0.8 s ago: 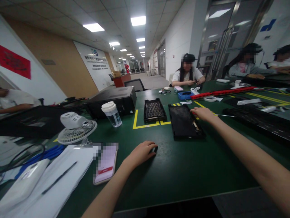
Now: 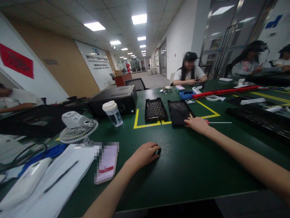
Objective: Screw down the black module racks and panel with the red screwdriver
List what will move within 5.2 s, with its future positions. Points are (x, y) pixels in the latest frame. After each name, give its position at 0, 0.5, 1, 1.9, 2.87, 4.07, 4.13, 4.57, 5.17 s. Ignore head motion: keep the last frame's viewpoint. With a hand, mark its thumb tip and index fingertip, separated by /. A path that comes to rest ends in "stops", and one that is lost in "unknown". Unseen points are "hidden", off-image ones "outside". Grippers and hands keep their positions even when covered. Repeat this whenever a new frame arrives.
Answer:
black module rack: (263, 121) (263, 121) (270, 125) (248, 157) (211, 160) (193, 164) (193, 164) (190, 161) (180, 152)
red and black screwdriver: (208, 122) (222, 120) (284, 133) (262, 182) (194, 180) (252, 190) (255, 191) (242, 201) (220, 185)
left hand: (147, 154)/(151, 146) (149, 158)/(153, 149) (149, 158)/(154, 150) (149, 151)/(153, 143) (149, 153)/(155, 154) (141, 140)/(145, 133) (142, 141)/(147, 132) (153, 154)/(156, 137) (153, 169)/(156, 143)
right hand: (176, 123)/(175, 120) (191, 112)/(193, 109) (234, 117)/(237, 114) (208, 156)/(201, 154) (181, 172)/(173, 166) unknown

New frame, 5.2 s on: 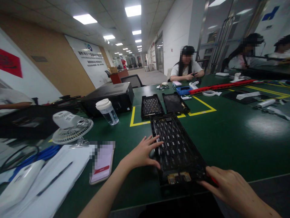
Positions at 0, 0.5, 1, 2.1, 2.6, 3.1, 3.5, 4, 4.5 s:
black module rack: (175, 148) (169, 145) (168, 143) stops
red and black screwdriver: (214, 180) (202, 172) (200, 167) (186, 123) (187, 124) (191, 122) (194, 121) (194, 123) (194, 124)
left hand: (148, 167)/(151, 140) (148, 166)/(149, 148) (148, 165)/(148, 149) (149, 148)/(150, 145) (152, 150)/(153, 147) (152, 150)/(152, 149) (154, 144)/(155, 143) (157, 148)/(156, 144) (159, 148)/(157, 145)
right hand: (190, 175)/(196, 177) (180, 168)/(186, 168) (181, 166)/(184, 165) (177, 103)/(180, 103) (182, 106)/(184, 109) (188, 102)/(190, 105) (194, 99)/(196, 103) (199, 101)/(198, 105) (205, 103)/(204, 107)

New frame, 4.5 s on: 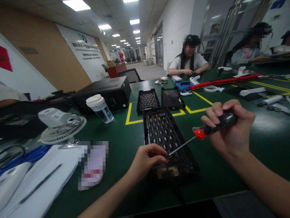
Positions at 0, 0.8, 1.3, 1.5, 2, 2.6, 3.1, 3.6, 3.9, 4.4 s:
red and black screwdriver: (203, 131) (207, 135) (211, 144) (211, 144) (210, 141) (198, 129) (181, 133) stops
left hand: (155, 157)/(154, 153) (156, 156)/(156, 153) (158, 159)/(158, 156) (157, 159)/(158, 156) (151, 153)/(154, 146) (139, 146)/(142, 142) stops
right hand: (220, 103)/(218, 109) (238, 106)/(228, 113) (256, 127)/(241, 127) (254, 126)/(241, 127) (248, 117)/(234, 120) (192, 110)/(191, 114) (168, 119)/(169, 122) (165, 122)/(167, 124) stops

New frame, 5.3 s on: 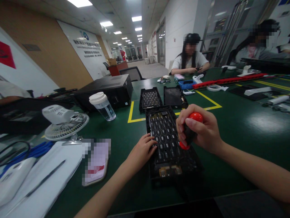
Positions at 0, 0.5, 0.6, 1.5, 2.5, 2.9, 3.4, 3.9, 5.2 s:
red and black screwdriver: (190, 131) (184, 137) (183, 138) (190, 137) (186, 133) (183, 135) (183, 136) (186, 137) (190, 137)
right hand: (173, 117)/(174, 120) (180, 126)/(167, 127) (178, 127)/(163, 125) (169, 136)/(176, 127) (184, 117)/(168, 119) (179, 123)/(163, 121) (178, 124)/(164, 120) (177, 130)/(171, 122) (180, 131)/(169, 120)

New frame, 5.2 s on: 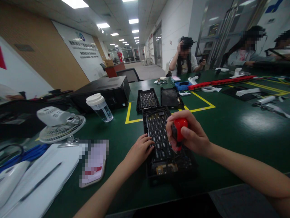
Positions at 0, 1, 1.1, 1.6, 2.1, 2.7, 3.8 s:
right hand: (170, 127)/(161, 117) (172, 132)/(160, 123) (172, 132)/(161, 123) (171, 133)/(165, 122) (165, 134)/(172, 120) (173, 127)/(160, 120) (168, 140)/(165, 123)

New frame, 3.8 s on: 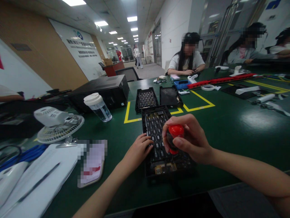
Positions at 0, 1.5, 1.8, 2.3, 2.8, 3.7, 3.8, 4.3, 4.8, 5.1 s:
right hand: (164, 141)/(161, 123) (172, 124)/(156, 121) (173, 126)/(157, 120) (170, 130)/(156, 120) (167, 136)/(161, 118) (157, 140)/(168, 122) (156, 138)/(167, 120) (173, 122)/(156, 114) (171, 125)/(158, 118) (170, 128)/(159, 117)

